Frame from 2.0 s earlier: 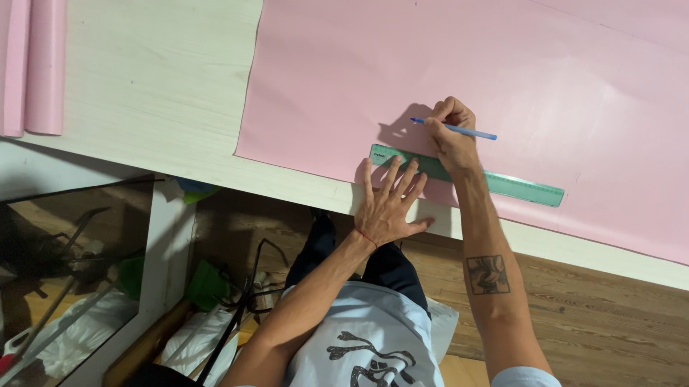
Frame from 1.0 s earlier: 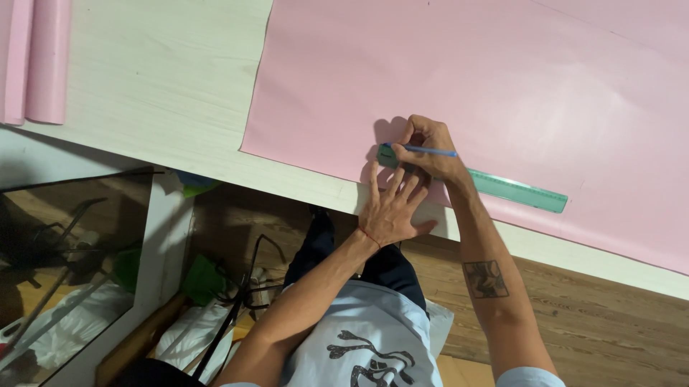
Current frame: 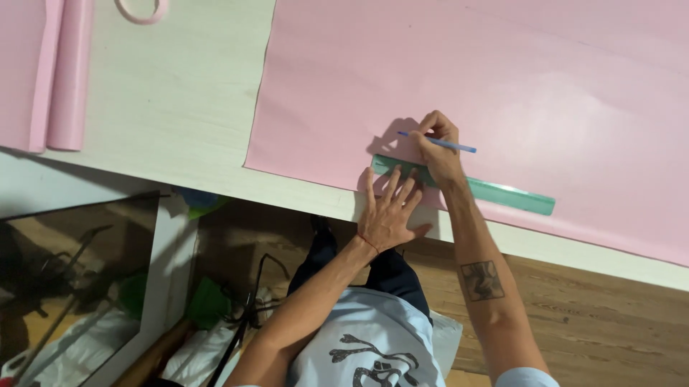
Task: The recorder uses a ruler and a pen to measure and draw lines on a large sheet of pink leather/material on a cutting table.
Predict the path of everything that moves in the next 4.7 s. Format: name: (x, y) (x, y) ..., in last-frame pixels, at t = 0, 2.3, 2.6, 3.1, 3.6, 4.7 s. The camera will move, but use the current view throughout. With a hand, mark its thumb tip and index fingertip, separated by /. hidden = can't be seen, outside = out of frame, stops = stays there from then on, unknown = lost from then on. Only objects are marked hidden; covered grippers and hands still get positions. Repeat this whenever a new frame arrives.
green plastic ruler: (465, 185) (377, 213) (374, 211) (387, 195) (389, 188) (390, 184)
left hand: (432, 230)/(418, 192) (380, 223)/(392, 153) (363, 246)/(379, 169) (375, 235)/(389, 161) (377, 228)/(392, 154) (378, 225)/(392, 150)

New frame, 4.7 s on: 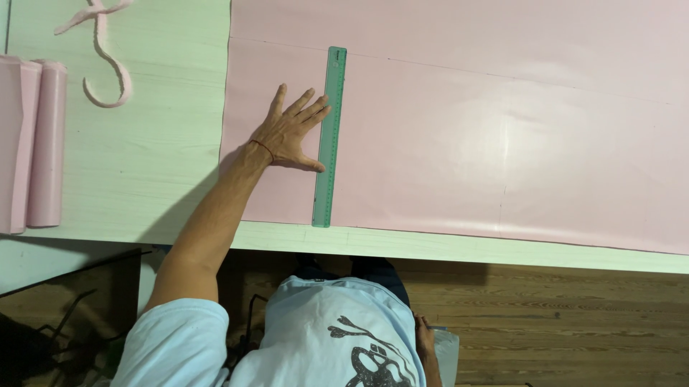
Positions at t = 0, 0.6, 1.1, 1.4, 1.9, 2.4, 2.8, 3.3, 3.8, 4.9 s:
green plastic ruler: (329, 138) (333, 137) (335, 143) (337, 138) (339, 142) (333, 142) (241, 159) (236, 172) (366, 171) (509, 234)
blue ballpoint pen: hidden (528, 234) (379, 76) (376, 71) (371, 187) (425, 240) (445, 281) (445, 296) (487, 369) outside
left hand: (324, 176)/(327, 108) (325, 175)/(330, 108) (328, 180)/(334, 112) (329, 179)/(335, 112) (334, 176)/(338, 111) (328, 178)/(329, 112) (254, 191)/(232, 138) (275, 211)/(253, 187) (387, 221)/(379, 186) (520, 254)/(524, 200)
right hand: (419, 311)/(413, 311) (519, 209)/(524, 213) (370, 65)/(375, 69) (366, 62)/(372, 68) (360, 174)/(370, 180) (411, 227)/(415, 231) (440, 267)/(442, 267) (445, 280)/(438, 280) (488, 356)/(480, 352) outside/(537, 382)

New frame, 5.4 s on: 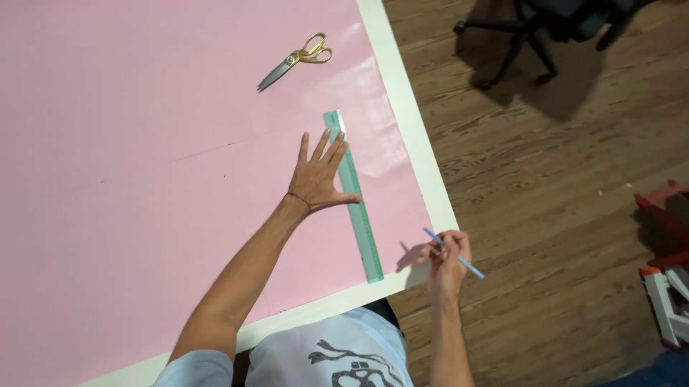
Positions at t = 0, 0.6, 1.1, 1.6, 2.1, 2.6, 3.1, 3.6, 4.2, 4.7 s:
green plastic ruler: (353, 197) (366, 199) (372, 195) (371, 193) (372, 190) (372, 189) (372, 187) (372, 185) (349, 192) (259, 218)
blue ballpoint pen: (453, 253) (434, 236) (438, 236) (434, 226) (398, 192) (399, 207) (397, 203) (397, 202) (404, 202) (399, 189)
left hand: (362, 206)/(344, 144) (369, 216)/(353, 149) (372, 211)/(356, 146) (373, 208)/(357, 144) (374, 209)/(357, 143) (374, 210)/(361, 142) (374, 208)/(360, 141) (375, 208)/(360, 140) (352, 210)/(331, 143) (262, 237)/(238, 165)
right hand: (447, 238)/(442, 238) (430, 219)/(425, 221) (433, 219)/(427, 222) (429, 209)/(424, 211) (387, 178)/(393, 181) (387, 190)/(394, 198) (385, 187)/(391, 195) (385, 185)/(393, 194) (393, 185)/(399, 193) (386, 172)/(393, 179)

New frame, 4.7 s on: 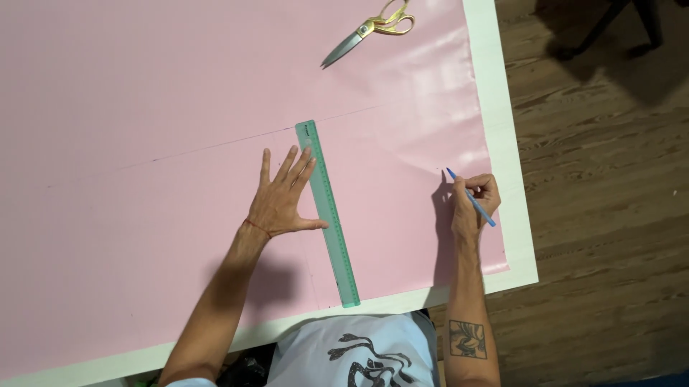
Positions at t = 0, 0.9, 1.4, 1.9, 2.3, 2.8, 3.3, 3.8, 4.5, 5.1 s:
green plastic ruler: (327, 213) (317, 207) (312, 195) (312, 190) (313, 190) (308, 199) (253, 209) (251, 199) (255, 185) (257, 183)
blue ballpoint pen: (470, 197) (465, 194) (338, 207) (339, 204) (341, 206) (351, 208) (376, 209) (370, 196) (371, 193) (359, 200)
left hand: (329, 231)/(312, 158) (320, 224)/(303, 152) (315, 215)/(294, 140) (315, 214)/(295, 138) (315, 215)/(296, 138) (311, 217)/(293, 142) (252, 223)/(237, 148) (251, 214)/(238, 141) (257, 203)/(243, 133) (260, 202)/(247, 132)
right hand: (458, 177)/(466, 186) (453, 173)/(458, 184) (327, 189)/(335, 195) (327, 186)/(335, 194) (328, 186)/(337, 194) (340, 187)/(346, 197) (367, 184)/(371, 194) (364, 175)/(367, 186) (365, 170)/(368, 181) (357, 178)/(358, 186)

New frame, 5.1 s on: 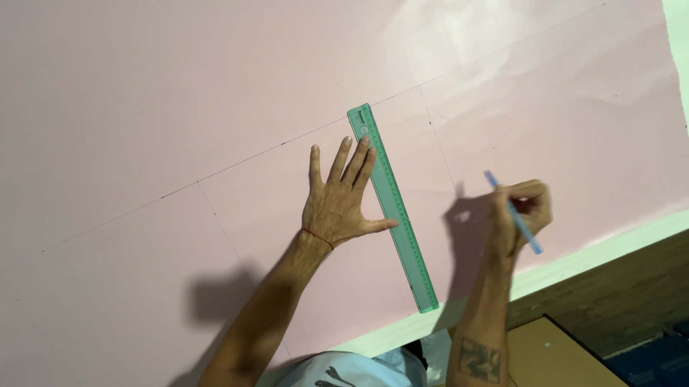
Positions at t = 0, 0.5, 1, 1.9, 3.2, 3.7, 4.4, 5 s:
green plastic ruler: (393, 207) (397, 203) (395, 200) (398, 211) (346, 244) (394, 213) (394, 203) (395, 203)
blue ballpoint pen: (514, 212) (433, 215) (431, 216) (476, 208) (527, 205) (476, 239) (432, 219) (431, 219)
left hand: (398, 228)/(372, 148) (402, 230)/(377, 147) (402, 227)/(376, 146) (402, 235)/(374, 155) (349, 263)/(320, 184) (397, 236)/(373, 156) (401, 232)/(373, 149) (402, 235)/(374, 150)
right hand: (503, 184)/(511, 195) (415, 195)/(426, 202) (413, 194)/(427, 202) (457, 184)/(469, 196) (508, 179)/(520, 194) (459, 216)/(468, 228) (412, 197)/(425, 205) (412, 198)/(424, 207)

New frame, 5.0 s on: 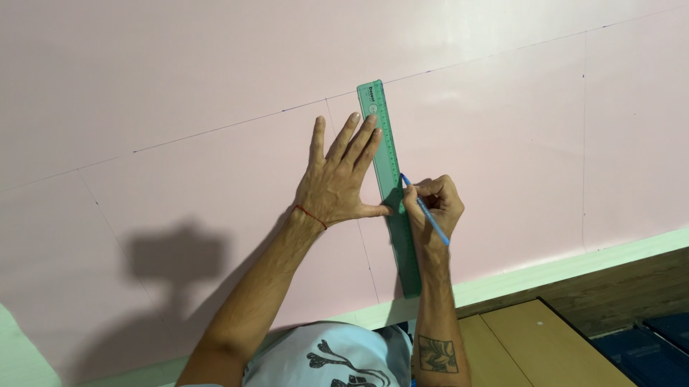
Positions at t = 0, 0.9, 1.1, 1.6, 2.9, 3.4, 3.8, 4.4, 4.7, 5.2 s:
green plastic ruler: (391, 188) (384, 209) (340, 221) (316, 202) (323, 190) (323, 192) (321, 190) (322, 189) (325, 194) (327, 207)
blue ballpoint pen: (424, 209) (458, 218) (468, 214) (469, 180) (474, 177) (374, 217) (353, 212) (355, 211) (358, 212) (396, 202)
left hand: (393, 222)/(376, 131) (386, 234)/(368, 149) (344, 242)/(319, 159) (317, 226)/(303, 138) (325, 221)/(308, 133) (326, 221)/(308, 132) (326, 218)/(306, 131) (327, 220)/(307, 131) (329, 221)/(308, 133) (328, 224)/(304, 137)
right hand: (408, 185)/(419, 196) (444, 192)/(453, 205) (457, 189)/(464, 200) (458, 154)/(466, 170) (462, 150)/(469, 166) (364, 192)/(373, 201) (340, 188)/(350, 198) (341, 188)/(351, 198) (345, 189)/(355, 200) (383, 179)/(392, 191)

